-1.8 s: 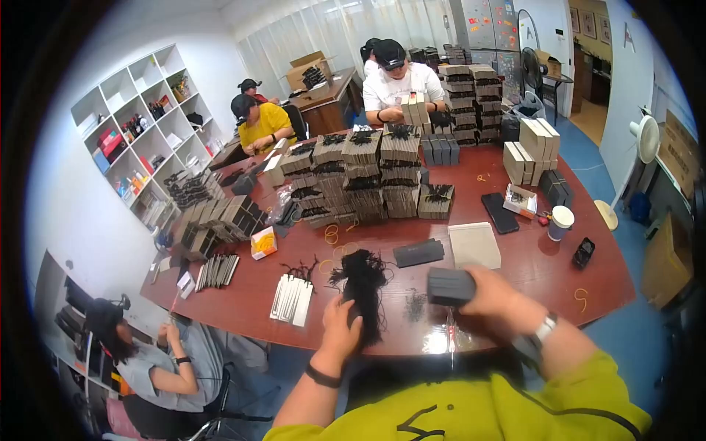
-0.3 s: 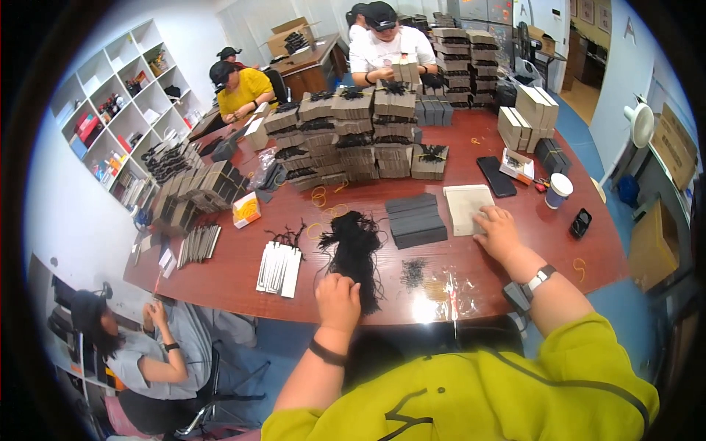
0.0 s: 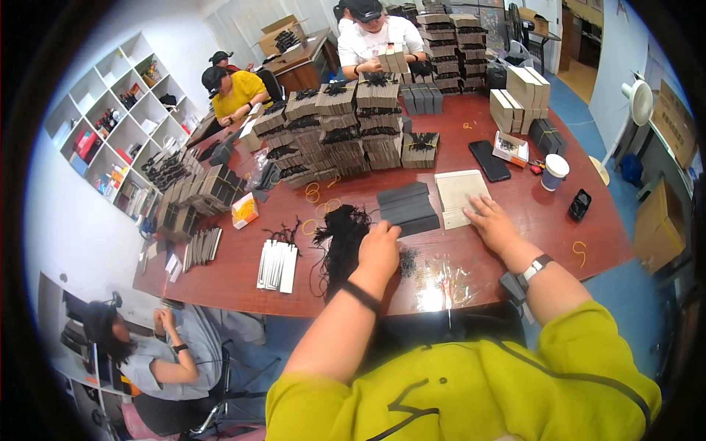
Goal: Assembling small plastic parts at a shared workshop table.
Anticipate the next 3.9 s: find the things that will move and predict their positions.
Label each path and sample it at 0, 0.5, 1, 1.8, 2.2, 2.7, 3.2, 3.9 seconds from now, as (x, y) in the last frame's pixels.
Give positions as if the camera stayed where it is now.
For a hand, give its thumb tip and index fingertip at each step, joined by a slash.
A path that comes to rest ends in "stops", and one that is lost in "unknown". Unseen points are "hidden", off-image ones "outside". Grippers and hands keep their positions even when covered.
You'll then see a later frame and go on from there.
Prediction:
dark gray tag card: hidden hidden (381, 263) (377, 238) (432, 283) hidden hidden hidden
white paper tag: hidden hidden (466, 221) (464, 218) (449, 287) (441, 376) (443, 379) (456, 343)
left hand: (397, 244)/(396, 235) (394, 239)/(396, 230) (391, 233)/(385, 228) (373, 255)/(370, 254) (410, 284)/(415, 276) (423, 351)/(433, 338) (433, 350)/(441, 334) (412, 327)/(407, 310)
right hand: (475, 223)/(467, 211) (471, 227)/(464, 215) (468, 228)/(463, 213) (466, 227)/(465, 218) (462, 278)/(462, 270) (459, 346)/(455, 335) (452, 359)/(451, 339) (458, 331)/(460, 313)

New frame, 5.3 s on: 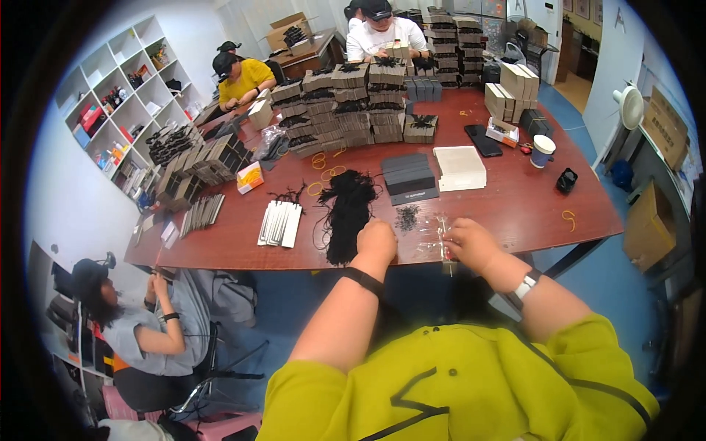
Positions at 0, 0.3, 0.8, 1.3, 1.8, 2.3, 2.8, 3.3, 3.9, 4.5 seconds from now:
black tag string: hidden hidden (337, 242) (349, 270) (343, 263) (386, 257) (436, 250) (433, 252) (431, 258) (426, 259)
left hand: (396, 236)/(391, 232) (397, 237)/(394, 234) (338, 246)/(337, 243) (342, 290)/(349, 280) (344, 276)/(347, 270) (397, 222)/(403, 221) (432, 265)/(431, 263) (430, 267)/(429, 266) (428, 261)/(426, 262) (425, 263)/(423, 260)
right hand: (448, 240)/(449, 236) (435, 247)/(432, 241) (456, 210)/(456, 210) (459, 225)/(459, 227) (468, 224)/(467, 225) (455, 235)/(453, 236) (443, 249)/(447, 243) (441, 251)/(445, 247) (437, 262)/(438, 260) (443, 247)/(433, 257)

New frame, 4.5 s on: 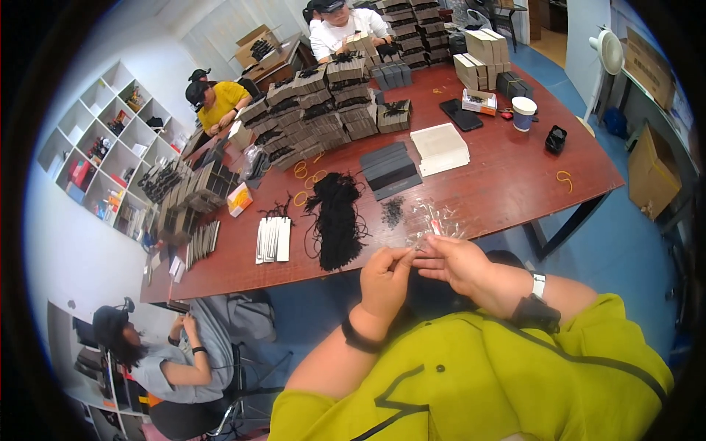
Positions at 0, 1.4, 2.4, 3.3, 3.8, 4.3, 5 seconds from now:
black tag string: (415, 252) (440, 237) hidden (433, 273) (420, 256) (418, 254) (428, 251)
left hand: (413, 256)/(410, 254) (410, 255)/(407, 236) (412, 258)/(412, 251) (435, 281)/(432, 269) (416, 259)/(414, 263) (407, 253)/(405, 258) (412, 251)/(412, 257)
right hand: (430, 237)/(422, 249) (443, 215)/(440, 221) (475, 207)/(478, 209) (434, 282)/(448, 281) (425, 262)/(427, 267) (429, 250)/(425, 250) (448, 247)/(452, 241)

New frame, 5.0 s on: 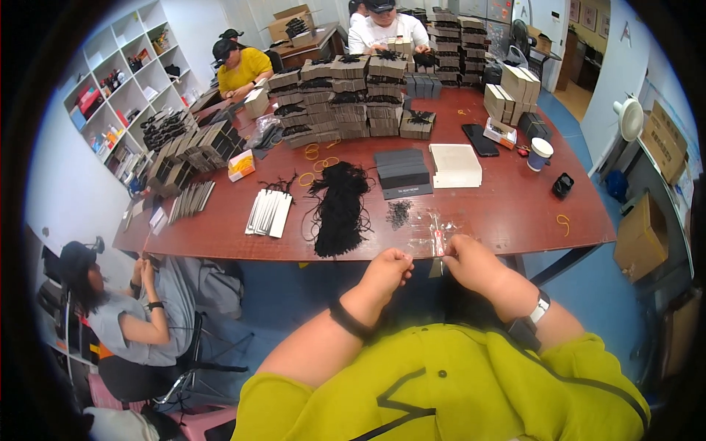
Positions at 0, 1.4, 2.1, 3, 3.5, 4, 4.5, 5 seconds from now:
black tag string: (427, 258) (423, 258) (421, 273) (421, 252) (422, 256) (422, 270) (432, 279) (424, 259)
left hand: (410, 255)/(409, 261) (417, 251)/(416, 256) (417, 278)/(413, 277) (412, 245)/(416, 244) (419, 263)/(418, 255) (425, 275)/(426, 270) (425, 280)/(433, 275) (418, 260)/(422, 259)
right hand: (448, 258)/(453, 253) (431, 262)/(427, 260) (429, 269)/(434, 266) (423, 261)/(420, 255) (430, 256)/(427, 259) (430, 278)/(428, 272) (436, 284)/(438, 278) (430, 262)/(430, 260)

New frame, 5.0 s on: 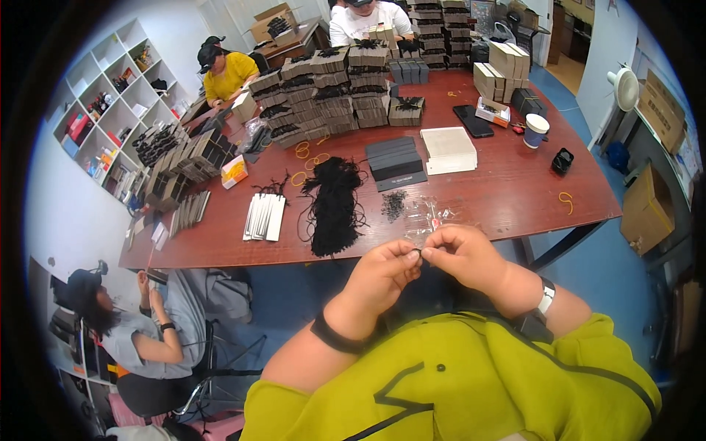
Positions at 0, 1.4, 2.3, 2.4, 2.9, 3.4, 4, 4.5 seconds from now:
white paper tag: (437, 257) (437, 257) (437, 257) (437, 257) (437, 257) (429, 278) (423, 301) (430, 302)
black tag string: (419, 252) (418, 249) (440, 268) (440, 268) (425, 251) (418, 286) (428, 282) (437, 285)
left hand: (413, 254)/(417, 252) (415, 252)/(411, 250) (421, 259)/(422, 267) (420, 260)/(421, 267) (401, 251)/(399, 254) (412, 288)/(407, 289) (419, 289)/(420, 290) (427, 287)/(428, 289)
right hand: (426, 255)/(425, 253) (423, 248)/(417, 254) (455, 261)/(453, 267) (454, 260)/(452, 267) (446, 256)/(449, 256) (444, 278)/(445, 273) (439, 267)/(433, 270) (446, 264)/(443, 273)

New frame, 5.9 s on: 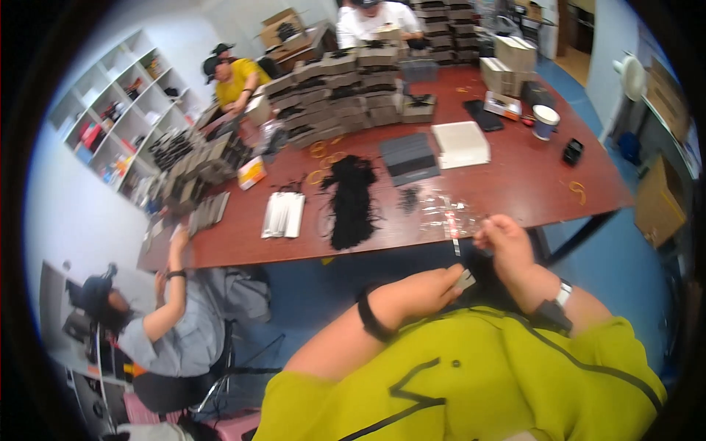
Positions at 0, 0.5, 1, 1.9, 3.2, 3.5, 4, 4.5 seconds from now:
white paper tag: (464, 280) (296, 213) (300, 220) stops
dark gray tag card: hidden (417, 176) (418, 177) (438, 214) hidden hidden hidden hidden
white paper tag: hidden hidden hidden (450, 223) (462, 253) (462, 254) (463, 245) (463, 246)
left hand: (455, 287)/(452, 281) (294, 210)/(282, 203) (396, 184)/(393, 181) (419, 222)/(420, 219) (425, 262)/(420, 248) (427, 263)/(424, 250) (383, 225)/(380, 222) (379, 269)/(377, 267)
right hand: (487, 220)/(483, 224) (476, 228)/(473, 228) (443, 172)/(443, 165) (460, 216)/(457, 211) (468, 265)/(468, 246) (469, 265)/(467, 246) (465, 255)/(469, 235) (473, 245)/(480, 228)

